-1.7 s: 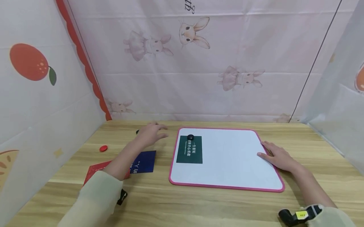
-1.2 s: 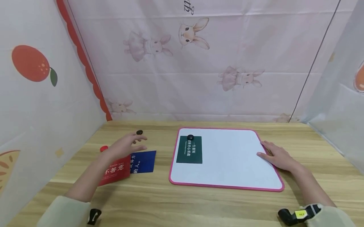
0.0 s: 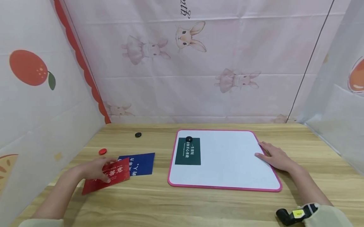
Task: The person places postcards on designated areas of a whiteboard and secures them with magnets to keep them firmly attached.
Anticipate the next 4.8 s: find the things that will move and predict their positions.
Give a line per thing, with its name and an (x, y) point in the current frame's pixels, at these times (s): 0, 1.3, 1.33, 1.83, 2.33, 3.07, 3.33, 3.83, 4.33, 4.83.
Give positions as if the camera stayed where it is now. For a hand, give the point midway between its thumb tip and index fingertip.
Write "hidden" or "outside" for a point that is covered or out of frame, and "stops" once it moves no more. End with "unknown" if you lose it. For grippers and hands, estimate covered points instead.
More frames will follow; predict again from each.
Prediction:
red postcard: (108, 175) (114, 175) (114, 174) (124, 162) (138, 151) (161, 143) (171, 141) (185, 140) (194, 141) (199, 142)
left hand: (112, 171) (108, 163) (108, 163) (114, 155) (127, 146) (148, 139) (157, 137) (170, 135) (179, 136) (184, 136)

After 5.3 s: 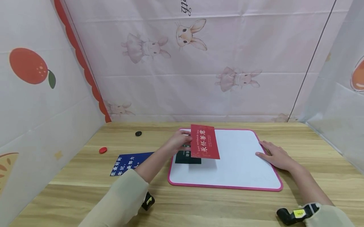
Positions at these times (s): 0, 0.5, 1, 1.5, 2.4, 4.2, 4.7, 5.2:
red postcard: (205, 142) (209, 143) (213, 144) (215, 146) (216, 147) (217, 150) stops
left hand: (190, 134) (195, 135) (200, 136) (203, 138) (202, 141) (202, 146) stops

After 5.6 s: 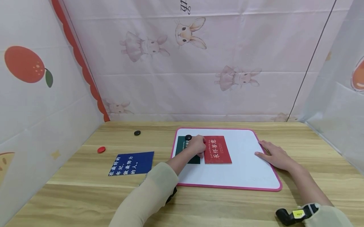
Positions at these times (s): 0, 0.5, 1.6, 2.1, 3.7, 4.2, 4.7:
left hand: (204, 144) (203, 145) (194, 132) (165, 128) (100, 149) (96, 150) unknown

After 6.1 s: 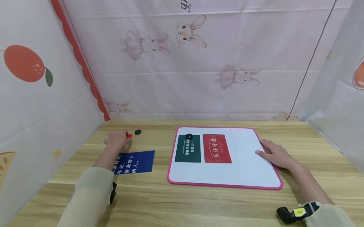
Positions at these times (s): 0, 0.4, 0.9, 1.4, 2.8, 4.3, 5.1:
round red magnet: (129, 136) (135, 134) (142, 134) (151, 132) (176, 129) (196, 130) (206, 131)
left hand: (127, 137) (133, 136) (140, 135) (149, 132) (174, 131) (192, 130) (202, 132)

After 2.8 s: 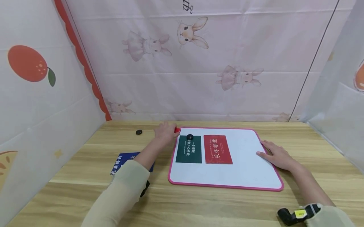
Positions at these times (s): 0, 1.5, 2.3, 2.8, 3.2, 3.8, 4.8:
round red magnet: (177, 130) (197, 130) (207, 132) (212, 134) (214, 135) stops
left hand: (175, 131) (193, 131) (203, 132) (208, 133) (210, 134) (210, 136) (211, 136)

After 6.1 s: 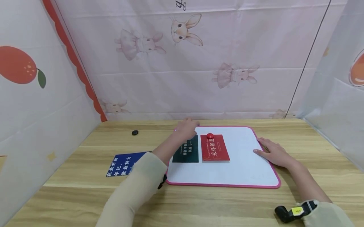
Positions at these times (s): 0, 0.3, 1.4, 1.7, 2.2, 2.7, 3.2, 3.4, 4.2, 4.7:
blue postcard: (126, 163) (126, 163) (133, 164) (135, 162) (139, 159) (140, 158) (141, 158) stops
left hand: (196, 130) (183, 132) (138, 162) (140, 162) (141, 158) (139, 159) (139, 159) (138, 156) (145, 150) (141, 150)

